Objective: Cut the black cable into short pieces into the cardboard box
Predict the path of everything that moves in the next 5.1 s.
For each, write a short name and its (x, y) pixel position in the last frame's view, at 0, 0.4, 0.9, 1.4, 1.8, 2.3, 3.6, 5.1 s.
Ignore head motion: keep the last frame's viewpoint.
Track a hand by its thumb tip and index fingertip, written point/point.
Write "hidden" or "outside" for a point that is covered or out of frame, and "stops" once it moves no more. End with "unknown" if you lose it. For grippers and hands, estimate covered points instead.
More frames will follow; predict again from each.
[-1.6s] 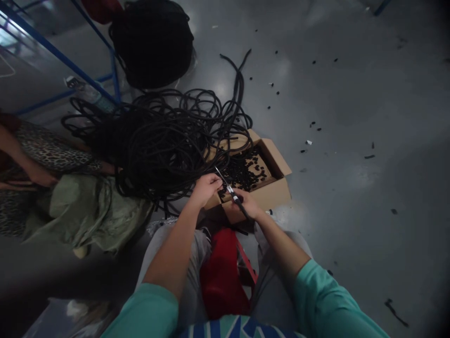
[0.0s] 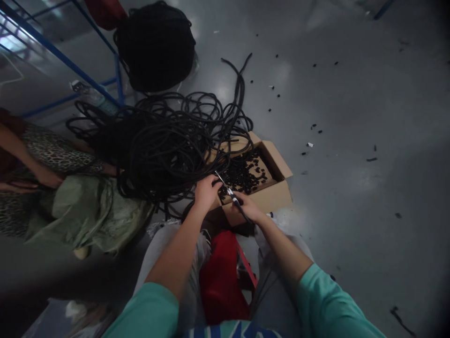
left hand: (220, 183)/(220, 179) (224, 184)/(225, 182) (224, 185)/(226, 183) (224, 185)/(226, 187) (225, 182)/(226, 190) (225, 178)/(225, 186) (229, 184)/(227, 190) (225, 186)/(227, 181)

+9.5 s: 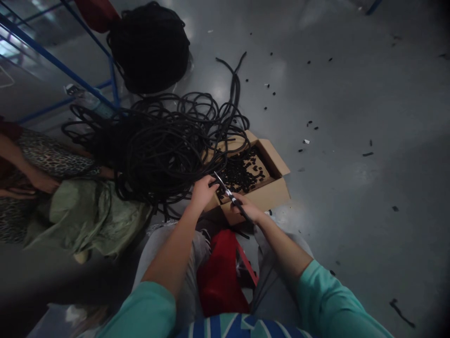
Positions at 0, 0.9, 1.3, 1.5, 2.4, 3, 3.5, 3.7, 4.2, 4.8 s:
long black cable: (213, 182) (214, 182) (214, 183) (213, 182) (215, 184) (214, 189) (215, 193) stops
left hand: (217, 185)/(218, 182) (217, 184)/(219, 180) (219, 184)/(221, 180) (218, 184)/(218, 179) (218, 179)/(218, 187) (220, 176)/(221, 185) (222, 176)/(223, 185) (221, 177)/(223, 185) (224, 178)/(225, 188) (228, 179)/(227, 187)

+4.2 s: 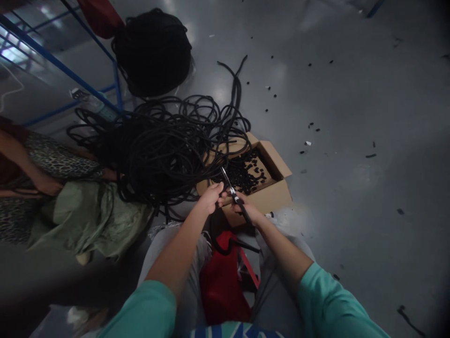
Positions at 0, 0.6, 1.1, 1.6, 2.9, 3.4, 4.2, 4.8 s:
black-handled scissors: (233, 193) (234, 193) (232, 193) (242, 190) (231, 195) stops
long black cable: (218, 197) (220, 195) (217, 195) (219, 194) (216, 185) stops
right hand: (231, 209)/(228, 197) (233, 208)/(228, 196) (232, 209)/(228, 199) (240, 203)/(237, 195) (235, 209)/(227, 200) stops

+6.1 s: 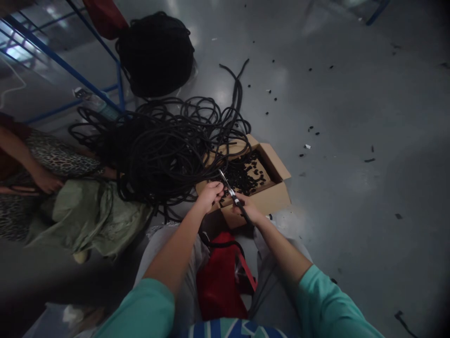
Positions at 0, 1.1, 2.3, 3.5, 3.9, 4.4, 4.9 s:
left hand: (226, 184)/(223, 190) (223, 181)/(220, 188) (218, 180)/(217, 179) (222, 186)/(220, 183) (222, 188)/(224, 184) (221, 185)/(222, 187) (223, 188)/(225, 184)

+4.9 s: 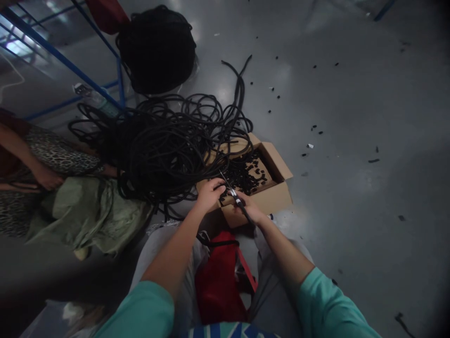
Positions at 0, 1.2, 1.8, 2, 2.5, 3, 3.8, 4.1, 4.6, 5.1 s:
left hand: (224, 188)/(226, 184) (221, 186)/(224, 185) (223, 187)/(224, 185) (221, 186)/(223, 183) (224, 187)/(223, 194) (223, 186)/(223, 183) (222, 184)/(221, 192) (226, 186)/(222, 194) (226, 184)/(224, 191) (221, 179)/(219, 186)
right hand: (233, 210)/(227, 193) (231, 210)/(227, 194) (231, 208)/(226, 199) (231, 210)/(225, 198) (231, 212)/(227, 193) (232, 207)/(227, 196) stops

